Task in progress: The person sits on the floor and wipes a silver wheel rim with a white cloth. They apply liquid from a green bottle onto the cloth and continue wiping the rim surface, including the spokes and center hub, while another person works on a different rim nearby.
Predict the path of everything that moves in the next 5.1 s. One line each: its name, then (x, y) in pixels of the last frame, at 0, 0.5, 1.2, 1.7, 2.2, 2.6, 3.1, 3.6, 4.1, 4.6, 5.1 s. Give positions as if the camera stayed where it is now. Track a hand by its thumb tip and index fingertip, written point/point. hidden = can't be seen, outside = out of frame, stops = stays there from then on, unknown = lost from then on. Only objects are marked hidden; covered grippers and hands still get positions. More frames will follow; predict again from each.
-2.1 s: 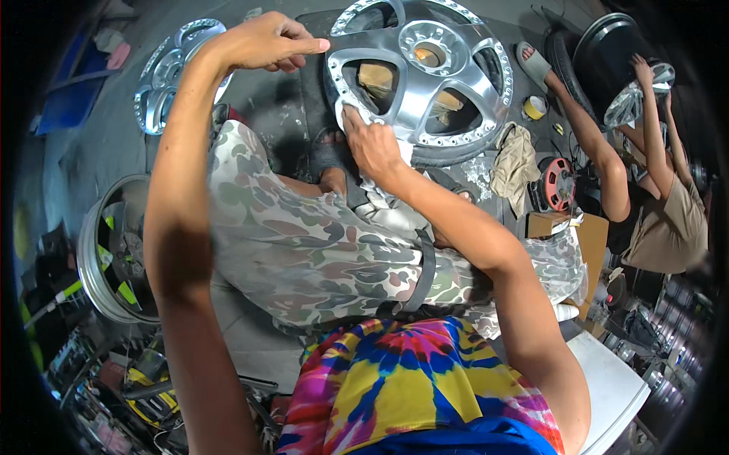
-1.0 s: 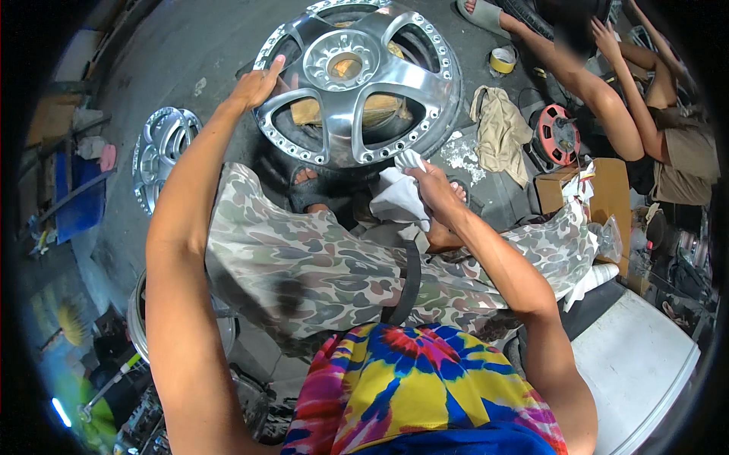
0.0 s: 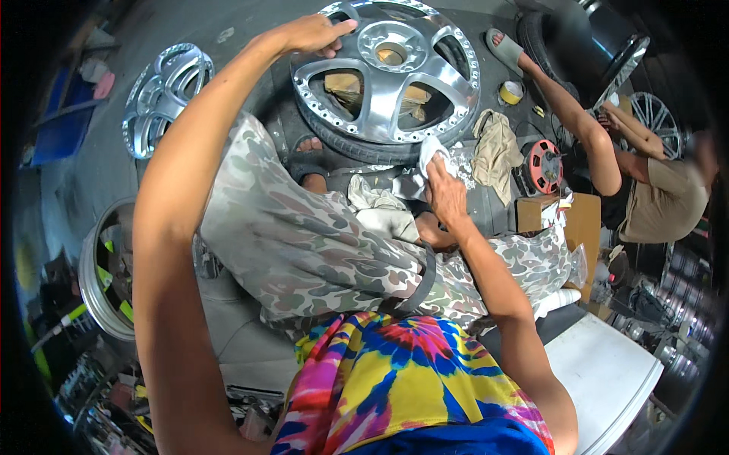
white cloth: (431, 163) (384, 154) (408, 164) (412, 163) (346, 139) (346, 150) (372, 158) (415, 157) (412, 142) (399, 136) (511, 133)
left hand: (362, 27)/(333, 48) (336, 20)/(315, 46) (301, 30)/(287, 61) (296, 35)/(281, 63) (299, 34)/(285, 63) (292, 41)/(274, 67) (394, 87)/(377, 109) (411, 110)/(404, 121) (389, 106)/(384, 107) (349, 74)/(343, 67) (471, 153)/(479, 101)
right hand: (431, 182)/(429, 162) (384, 169)/(364, 147) (422, 171)/(401, 153) (433, 169)/(410, 152) (325, 124)/(319, 106) (340, 137)/(329, 119) (401, 154)/(379, 142) (449, 136)/(428, 119) (446, 154)/(437, 145) (487, 183)/(468, 177) (537, 129)/(527, 106)

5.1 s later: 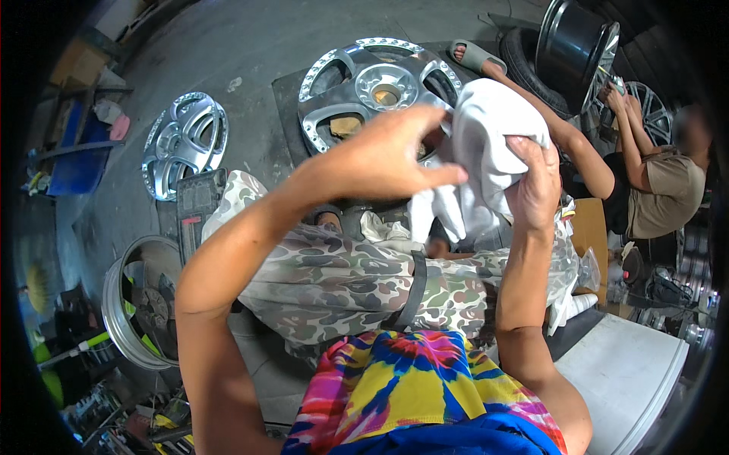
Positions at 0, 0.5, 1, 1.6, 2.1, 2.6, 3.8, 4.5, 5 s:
white cloth: (484, 148) (411, 137) (409, 178) (435, 164) (399, 136) (398, 140) (372, 146) (386, 146) (456, 192)
left hand: (453, 173)/(454, 125) (445, 96)/(448, 92) (349, 87)/(340, 89) (427, 314)/(421, 294) (411, 252)/(418, 233) (405, 236)/(414, 210) (369, 89)/(374, 96) (316, 70)/(340, 79) (402, 262)/(417, 241)
right hand: (507, 139)/(494, 120) (405, 189)/(409, 146) (483, 220)/(460, 192) (428, 156)/(433, 140) (383, 134)/(397, 133) (377, 129)/(389, 127) (369, 245)/(364, 226) (458, 193)/(441, 179) (446, 177)/(452, 150)

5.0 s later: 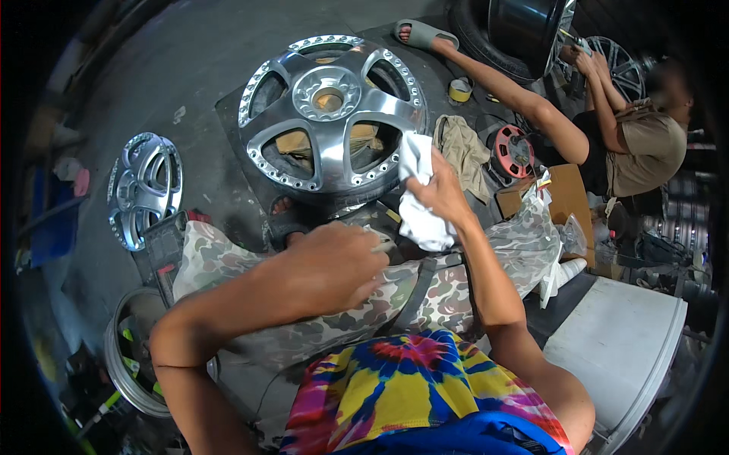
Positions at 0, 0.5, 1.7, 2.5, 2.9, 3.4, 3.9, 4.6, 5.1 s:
white cloth: (421, 193) (416, 154) (399, 153) (390, 150) (382, 151) (398, 140) (374, 163) (413, 146) (372, 213)
left hand: (372, 289)/(384, 263) (365, 272)/(365, 252) (365, 250)/(355, 236) (342, 247)/(343, 220) (314, 220)/(312, 198) (301, 175)/(297, 156) (264, 147)/(252, 117) (335, 150)/(310, 152) (293, 145)/(279, 116)
right hand: (408, 180)/(411, 148) (421, 136)/(427, 128) (394, 133)/(400, 109) (368, 119)/(371, 96) (369, 131)/(372, 106) (371, 134)/(368, 104) (357, 153)/(347, 126) (410, 112)/(416, 109) (369, 180)/(376, 167)

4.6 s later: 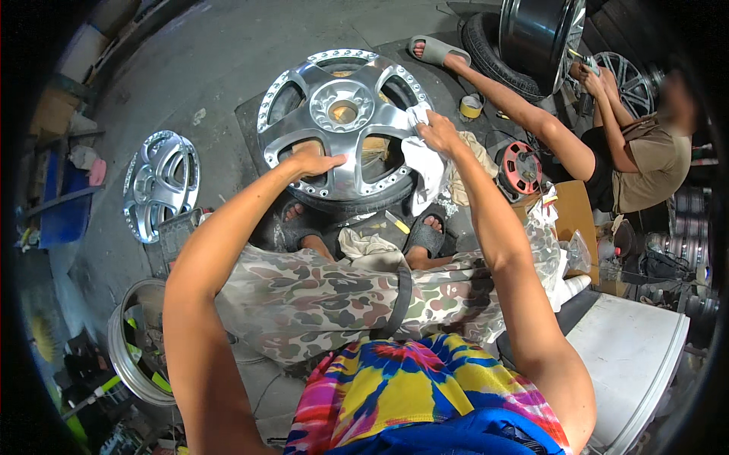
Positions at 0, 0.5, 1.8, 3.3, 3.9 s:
white cloth: (421, 159) (379, 223) (392, 174) (401, 178) (415, 180)
left hand: (346, 161)/(323, 162) (307, 154)/(294, 126) (293, 143)/(279, 109) (302, 140)/(287, 109) (309, 134)/(296, 103)
right hand: (418, 127)/(424, 124) (377, 190)/(385, 179) (379, 152)/(386, 125) (405, 149)/(414, 131) (421, 149)/(426, 135)

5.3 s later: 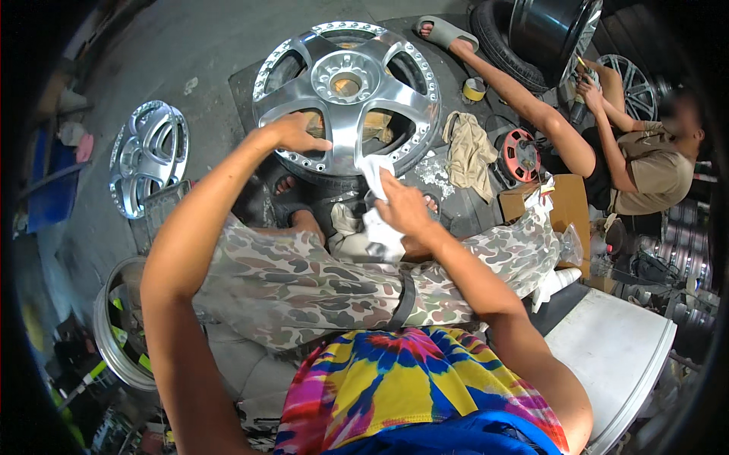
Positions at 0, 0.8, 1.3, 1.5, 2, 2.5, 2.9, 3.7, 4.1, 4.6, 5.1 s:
white cloth: (380, 210) (424, 149) (397, 159) (406, 128) (407, 126) (401, 139) (398, 130) (401, 136) (399, 135) (400, 128) (411, 142)
left hand: (327, 148)/(310, 128) (343, 145)/(311, 108) (292, 113)/(286, 93) (317, 109)/(307, 78) (421, 95)/(415, 85) (426, 102)/(415, 104) (429, 85)/(416, 92) (441, 91)/(423, 99) (425, 86)/(410, 94) (423, 81)/(408, 88) (444, 107)/(429, 109)
right hand: (381, 200)/(383, 172) (420, 129)/(429, 121) (391, 133)/(393, 115) (386, 101)/(388, 83) (384, 102)/(383, 86) (388, 118)/(395, 101) (393, 108)/(400, 97) (398, 108)/(404, 95) (388, 114)/(394, 98) (384, 107)/(393, 94) (405, 122)/(411, 108)

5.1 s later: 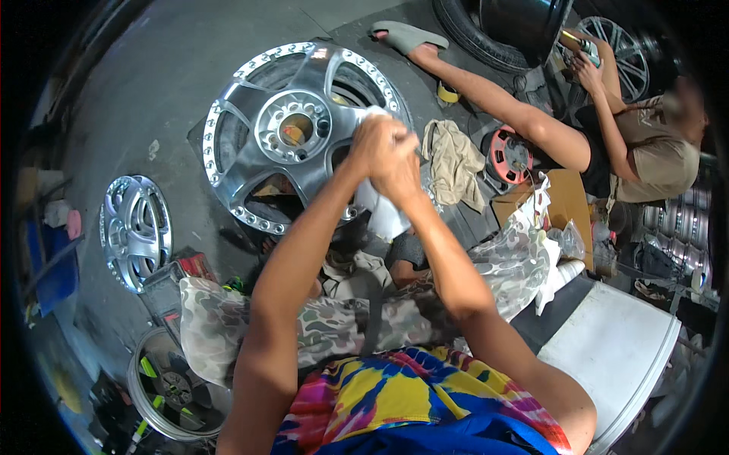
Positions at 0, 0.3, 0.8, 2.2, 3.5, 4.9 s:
silver five-spoke wheel rim: (296, 132) (296, 132) (296, 132) (297, 135) (290, 146) (292, 141)
white cloth: (382, 185) (389, 187) (392, 177) (401, 161) (383, 195) (314, 197)
left hand: (412, 141)/(395, 144) (428, 150)/(411, 151) (426, 132)/(410, 137) (371, 196)/(370, 187) (341, 296)/(326, 284) (333, 297)/(306, 286)
right hand: (372, 160)/(377, 142) (383, 164)/(390, 144) (380, 151)/(384, 133) (403, 156)/(403, 137) (381, 201)/(378, 174) (312, 212)/(303, 193)

